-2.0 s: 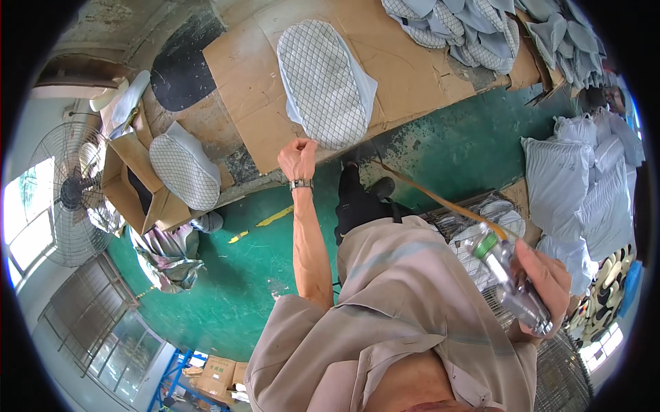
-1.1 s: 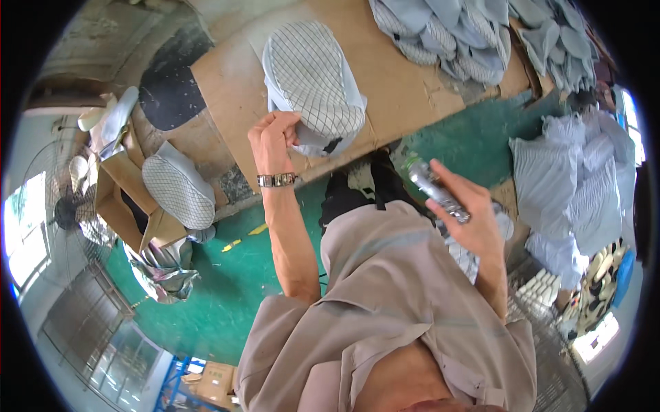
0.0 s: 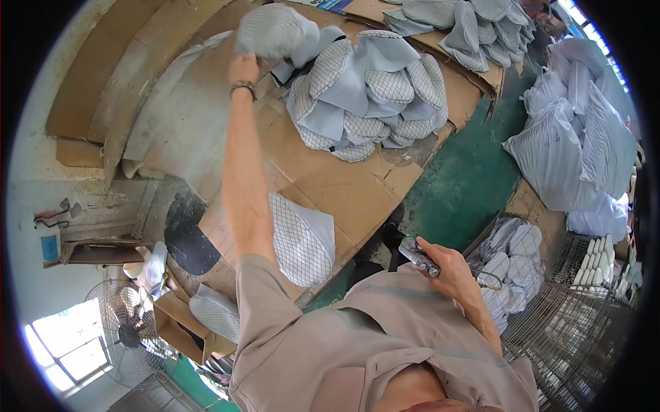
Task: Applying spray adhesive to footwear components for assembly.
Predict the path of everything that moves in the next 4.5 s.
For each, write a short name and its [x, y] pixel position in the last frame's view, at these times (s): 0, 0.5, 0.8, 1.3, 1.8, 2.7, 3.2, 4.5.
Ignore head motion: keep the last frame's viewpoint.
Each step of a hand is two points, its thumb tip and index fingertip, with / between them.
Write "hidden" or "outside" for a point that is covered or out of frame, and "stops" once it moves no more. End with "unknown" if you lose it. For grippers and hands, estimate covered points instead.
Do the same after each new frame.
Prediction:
metal spray gun with green collar: [419, 256] [420, 235] [403, 276] [357, 340] [360, 367] [331, 406] [370, 403] [418, 402]
gray shoe upper with grid-patterned sole: [300, 241] [290, 233] [291, 239] [284, 247] [282, 247] [271, 260] [268, 274] [285, 309]
left hand: [254, 55]/[252, 60] [313, 248]/[291, 233] [325, 251]/[301, 242] [313, 230]/[286, 220] [331, 237]/[303, 225] [349, 259]/[320, 244] [349, 285]/[332, 270] [338, 309]/[334, 308]
right hand: [422, 270]/[421, 240] [428, 246]/[413, 213] [413, 287]/[392, 252] [369, 352]/[351, 320] [366, 373]/[351, 346] outside/[337, 382] [365, 410]/[375, 382] [421, 405]/[417, 384]

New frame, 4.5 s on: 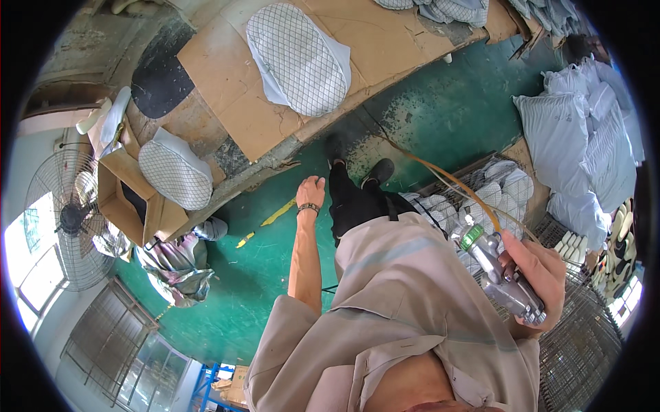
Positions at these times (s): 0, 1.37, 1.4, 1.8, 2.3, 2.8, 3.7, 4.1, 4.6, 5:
metal spray gun with green collar: [501, 274] [514, 237] [517, 237] [522, 251] [533, 260] [492, 192] [489, 74] [404, 32] [406, 68] [434, 87]
gray shoe upper with grid-patterned sole: [298, 59] [286, 50] [285, 51] [288, 53] [292, 52] [282, 32] outside hidden hidden hidden
left hand: [321, 179]/[316, 178] [306, 110]/[303, 114] [306, 110]/[304, 115] [300, 118]/[305, 113] [300, 112]/[300, 113] [277, 101]/[278, 106] [257, 15]/[262, 22] outside unknown
right hand: [498, 283]/[508, 231] [505, 276]/[521, 186] [504, 274]/[522, 185] [491, 283]/[526, 202] [520, 293]/[540, 217] [489, 214]/[494, 147] [496, 101]/[486, 47] [418, 48]/[413, 15] [419, 75]/[414, 58] [447, 99]/[442, 78]

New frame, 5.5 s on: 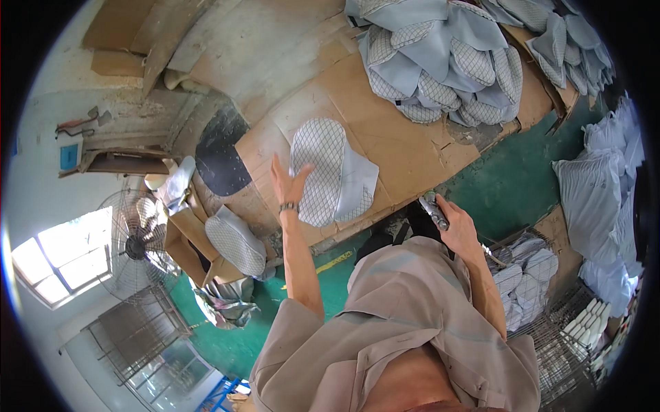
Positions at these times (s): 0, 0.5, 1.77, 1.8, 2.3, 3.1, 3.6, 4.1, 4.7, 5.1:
metal spray gun with green collar: [434, 211] [414, 218] [315, 329] [319, 331] [323, 339] [296, 353] [320, 364] [363, 369] [394, 381] [413, 384]
left hand: [309, 166]/[277, 155] [323, 211]/[322, 217] [351, 184]/[327, 163] [344, 174]/[316, 153] [373, 190]/[352, 166] [378, 206]/[357, 181] [383, 226]/[361, 201] [382, 244]/[367, 223] [351, 274]/[348, 270] [356, 282]/[357, 282]
right hand: [441, 220]/[440, 196] [420, 229]/[418, 202] [319, 342]/[314, 306] [324, 342]/[317, 305] [329, 353]/[323, 315] [285, 366]/[311, 334] [298, 379]/[342, 346] [362, 373]/[375, 351] [387, 394]/[405, 359] [407, 397]/[427, 363]

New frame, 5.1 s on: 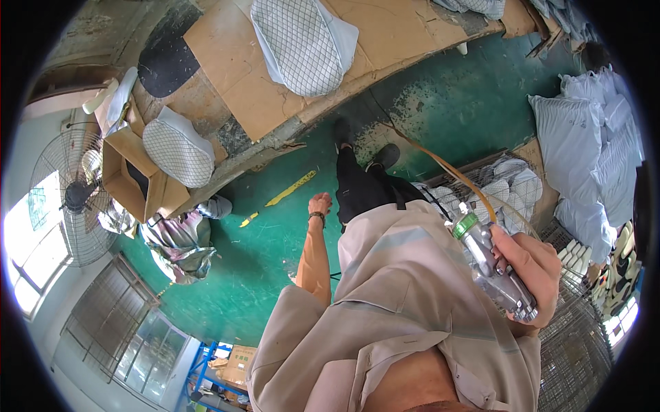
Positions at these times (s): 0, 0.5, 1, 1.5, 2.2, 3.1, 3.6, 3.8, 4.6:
metal spray gun with green collar: [493, 266] [537, 258] [518, 207] [525, 103] [546, 37] [561, 50] [550, 44] [445, 12] [382, 20]
gray shoe upper with grid-patterned sole: [301, 43] [301, 43] [301, 43] [304, 37] [300, 42] [290, 32] outside outside outside
left hand: [327, 192]/[328, 193] [322, 159]/[322, 157] [293, 112]/[293, 109] [302, 98]/[305, 99] [295, 112]/[297, 112] [257, 116]/[260, 117] outside unknown
right hand: [493, 292]/[503, 223] [530, 282]/[539, 224] [513, 225]/[506, 170] [534, 123]/[527, 81] [555, 64]/[536, 17] [574, 94]/[544, 40] [548, 74]/[536, 24] [451, 33]/outside outside

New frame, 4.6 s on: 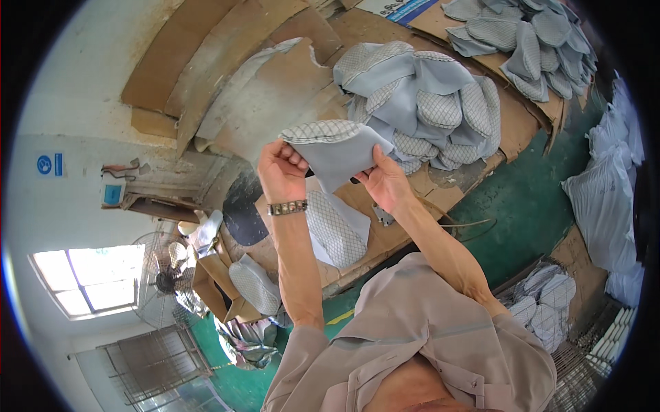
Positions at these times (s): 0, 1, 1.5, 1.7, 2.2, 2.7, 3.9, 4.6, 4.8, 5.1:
metal spray gun with green collar: [383, 214] [383, 214] [383, 214] [383, 214] [383, 214] [383, 214] [389, 209] [396, 253] [384, 291] [393, 323]
gray shoe upper with grid-patterned sole: [332, 147] [373, 45] [390, 55] [390, 55] hidden hidden hidden hidden hidden hidden
gray shoe upper with grid-patterned sole: hidden [538, 228] [437, 153] [389, 174] [322, 224] [324, 230] [325, 229] [329, 223] stops
left hand: [276, 139]/[278, 150] [339, 80]/[337, 84] [368, 209]/[395, 201] [349, 219]/[373, 198] [313, 238]/[310, 221] [332, 249]/[331, 242] [367, 246]/[351, 227] [370, 242]/[355, 223] unknown
right hand: [384, 145]/[364, 145] [548, 224]/[546, 212] [470, 185]/[459, 170] [429, 197]/[416, 185] [361, 221]/[353, 206] [357, 253]/[369, 239] [395, 226]/[392, 209] [399, 266]/[402, 253] [389, 302]/[390, 285] [396, 337]/[398, 305]

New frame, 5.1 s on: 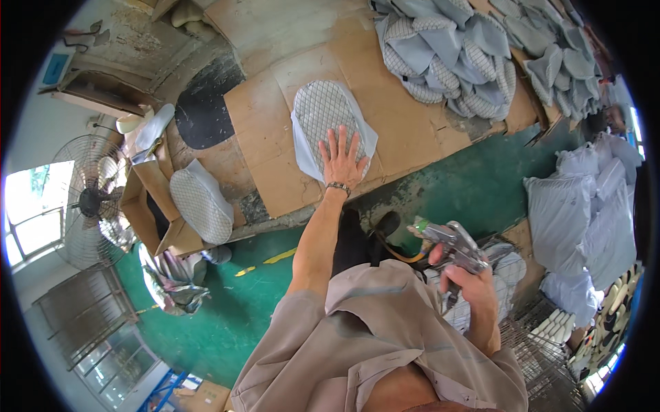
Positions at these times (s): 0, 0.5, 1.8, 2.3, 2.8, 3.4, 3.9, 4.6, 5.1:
metal spray gun with green collar: [451, 247] [443, 293] [298, 338] [368, 355] [427, 352] [451, 356] [458, 363] [475, 361] [485, 341]
right hand: [450, 267]/[445, 228] [438, 313]/[451, 263] [292, 362]/[351, 318] [358, 371]/[399, 329] [417, 363]/[443, 326] [445, 364]/[467, 329] [454, 377]/[468, 339] [468, 365]/[480, 339] [474, 354]/[500, 313]

